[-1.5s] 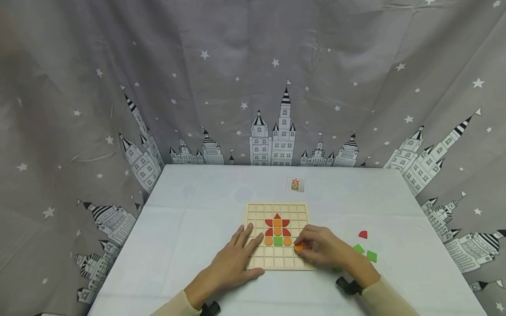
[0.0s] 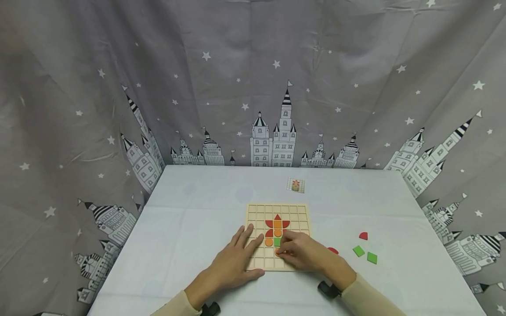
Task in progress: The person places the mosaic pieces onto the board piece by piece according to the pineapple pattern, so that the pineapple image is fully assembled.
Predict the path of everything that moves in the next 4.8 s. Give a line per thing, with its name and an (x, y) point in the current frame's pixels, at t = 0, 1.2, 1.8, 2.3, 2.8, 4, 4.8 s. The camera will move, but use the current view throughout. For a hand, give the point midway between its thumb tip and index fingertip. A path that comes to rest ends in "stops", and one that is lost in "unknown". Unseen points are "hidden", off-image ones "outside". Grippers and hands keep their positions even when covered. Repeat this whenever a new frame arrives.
green square mosaic piece: (359, 251) (359, 251) (359, 251) (359, 251) (359, 251) (355, 250) (333, 245)
right hand: (269, 255) (282, 254) (312, 250) (335, 251) (343, 255) (338, 252) (319, 247)

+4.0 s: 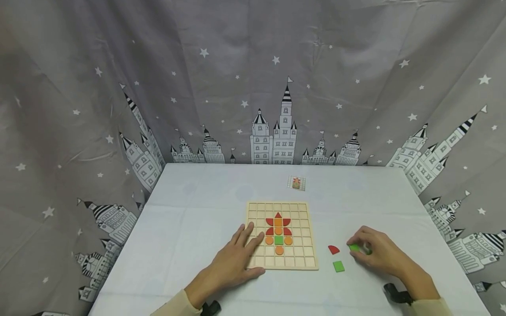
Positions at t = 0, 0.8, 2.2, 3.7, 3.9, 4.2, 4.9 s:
green square mosaic piece: (355, 248) (334, 244) (295, 253) (288, 251) stops
right hand: (338, 251) (319, 245) (282, 254) (278, 254) (278, 254) (280, 254) (305, 246)

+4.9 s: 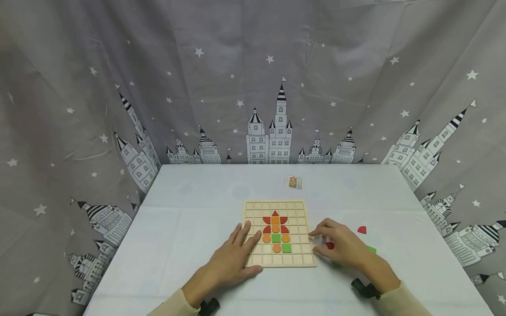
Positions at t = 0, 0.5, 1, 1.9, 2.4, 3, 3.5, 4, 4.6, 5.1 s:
green square mosaic piece: (335, 263) (335, 263) (336, 260) (330, 255) (316, 250) (295, 247) (282, 247) (271, 249) (268, 248) (266, 248)
right hand: (302, 243) (320, 258) (323, 260) (317, 255) (306, 250) (285, 246) (273, 248) (264, 250) (258, 252) (256, 252)

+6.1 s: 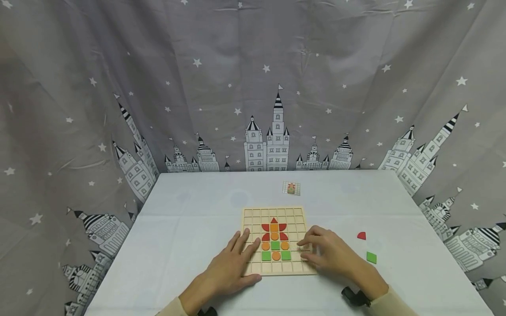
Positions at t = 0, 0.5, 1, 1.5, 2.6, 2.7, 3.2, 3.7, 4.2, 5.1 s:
green square mosaic piece: (372, 257) (372, 257) (372, 257) (370, 257) (345, 251) (342, 250) (320, 253) (298, 258) (283, 265) (279, 268)
right hand: (290, 251) (327, 251) (349, 258) (353, 258) (328, 253) (326, 252) (307, 255) (286, 260) (273, 266) (269, 270)

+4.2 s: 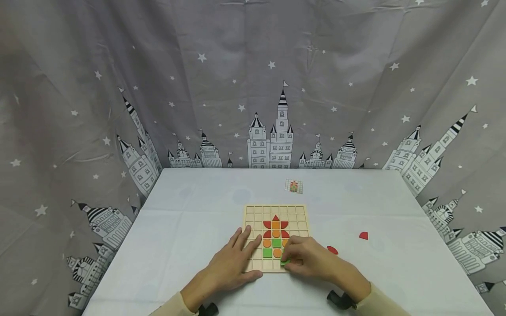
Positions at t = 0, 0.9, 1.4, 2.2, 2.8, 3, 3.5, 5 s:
red quarter-circle mosaic piece: (332, 250) (332, 250) (332, 250) (332, 250) (332, 250) (332, 250) (333, 248) (320, 247)
right hand: (274, 264) (270, 267) (267, 267) (274, 260) (302, 248) (312, 247) (318, 249) (307, 250)

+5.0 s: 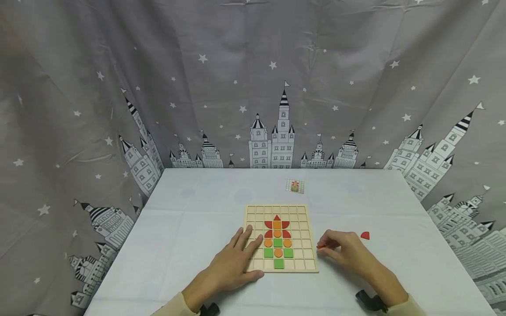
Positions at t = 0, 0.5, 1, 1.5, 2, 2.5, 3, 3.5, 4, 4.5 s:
red quarter-circle mosaic piece: (321, 247) (308, 253) (297, 261) (293, 263) (292, 264) stops
right hand: (308, 250) (296, 255) (285, 261) (281, 268) (282, 267) (280, 267) (276, 267) (283, 262) (312, 241) (342, 229)

